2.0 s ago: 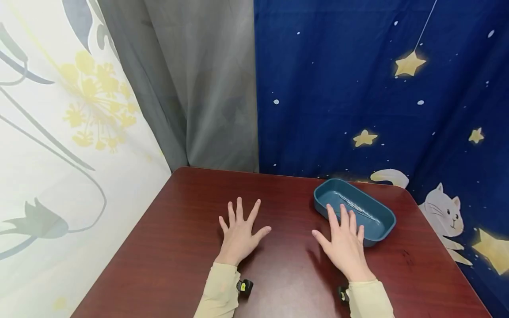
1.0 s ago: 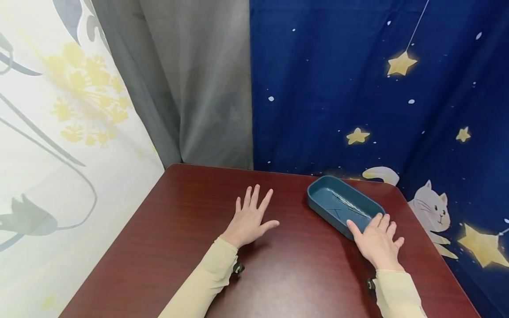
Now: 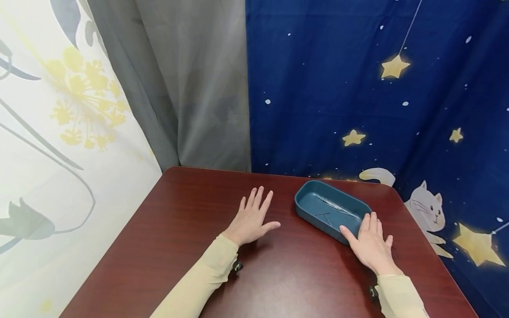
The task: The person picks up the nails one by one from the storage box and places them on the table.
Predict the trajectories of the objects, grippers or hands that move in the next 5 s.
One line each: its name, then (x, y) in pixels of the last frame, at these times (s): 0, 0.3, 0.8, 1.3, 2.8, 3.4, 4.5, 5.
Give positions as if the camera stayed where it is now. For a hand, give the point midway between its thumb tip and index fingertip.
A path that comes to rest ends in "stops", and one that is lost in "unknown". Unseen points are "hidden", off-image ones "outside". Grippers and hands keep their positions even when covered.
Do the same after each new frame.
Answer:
teal plastic storage box: (333, 210) (326, 212) (313, 215) (301, 217) (272, 212) stops
thin silver nail: (328, 221) (328, 221) (328, 221) (328, 221) (328, 221) (328, 221) (264, 217) (266, 221)
right hand: (353, 222) (347, 223) (334, 225) (322, 225) (292, 215) (286, 212) (264, 222) (267, 223)

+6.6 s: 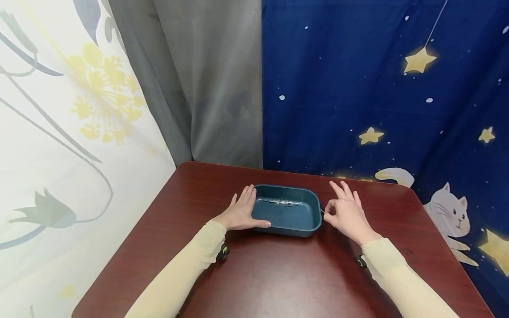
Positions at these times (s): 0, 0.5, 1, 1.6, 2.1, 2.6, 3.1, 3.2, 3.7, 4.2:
thin silver nail: (323, 211) (333, 223) (334, 226) hidden hidden (338, 229) stops
right hand: (324, 216) (332, 227) (334, 230) (328, 220) (301, 209) (276, 213) (274, 211) (274, 211) (275, 215) (282, 212)

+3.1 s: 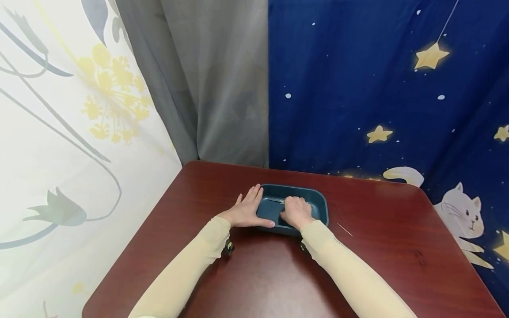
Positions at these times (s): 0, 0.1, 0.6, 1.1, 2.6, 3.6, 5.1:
thin silver nail: (282, 215) (282, 215) (284, 216) (290, 210) (344, 214) (346, 224) hidden
right hand: (279, 212) (280, 211) (281, 216) (288, 213) (343, 218) (342, 224) (297, 205)

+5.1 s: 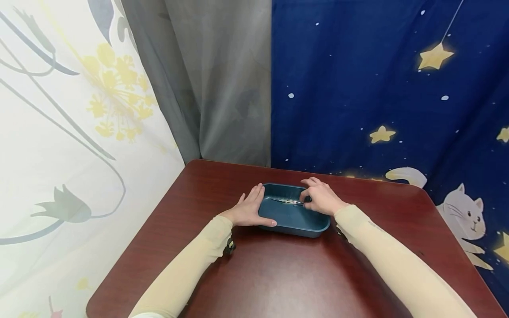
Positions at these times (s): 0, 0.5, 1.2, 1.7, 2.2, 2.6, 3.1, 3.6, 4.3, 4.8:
thin silver nail: hidden hidden (293, 203) (300, 202) (319, 198) (332, 200) (346, 213) (351, 220) (355, 224) (355, 224)
right hand: (298, 204) (294, 205) (294, 207) (300, 208) (319, 203) (333, 204) (346, 216) (350, 222) (350, 218) (329, 204)

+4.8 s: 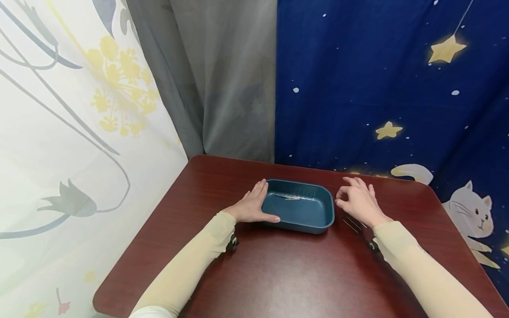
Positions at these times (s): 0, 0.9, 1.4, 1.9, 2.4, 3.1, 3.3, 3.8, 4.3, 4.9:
thin silver nail: hidden hidden hidden (287, 199) (294, 198) (311, 191) (321, 191) (342, 198) (358, 210) (362, 217)
right hand: (333, 201) (288, 195) (285, 199) (286, 203) (291, 196) (308, 188) (316, 189) (338, 195) (355, 207) (359, 215)

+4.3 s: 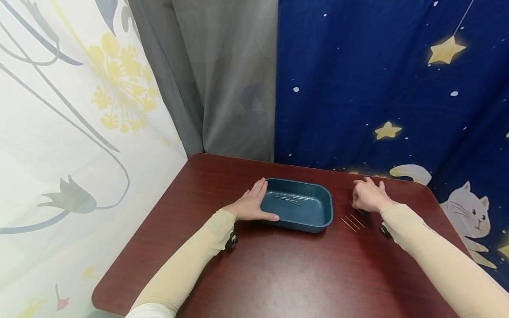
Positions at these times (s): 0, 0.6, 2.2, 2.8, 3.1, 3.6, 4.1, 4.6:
thin silver nail: (356, 209) (361, 216) (365, 219) stops
thin silver nail: hidden hidden hidden (285, 196) (285, 196) (276, 194) (259, 188) (233, 196)
right hand: (353, 206) (358, 215) (317, 197) unknown

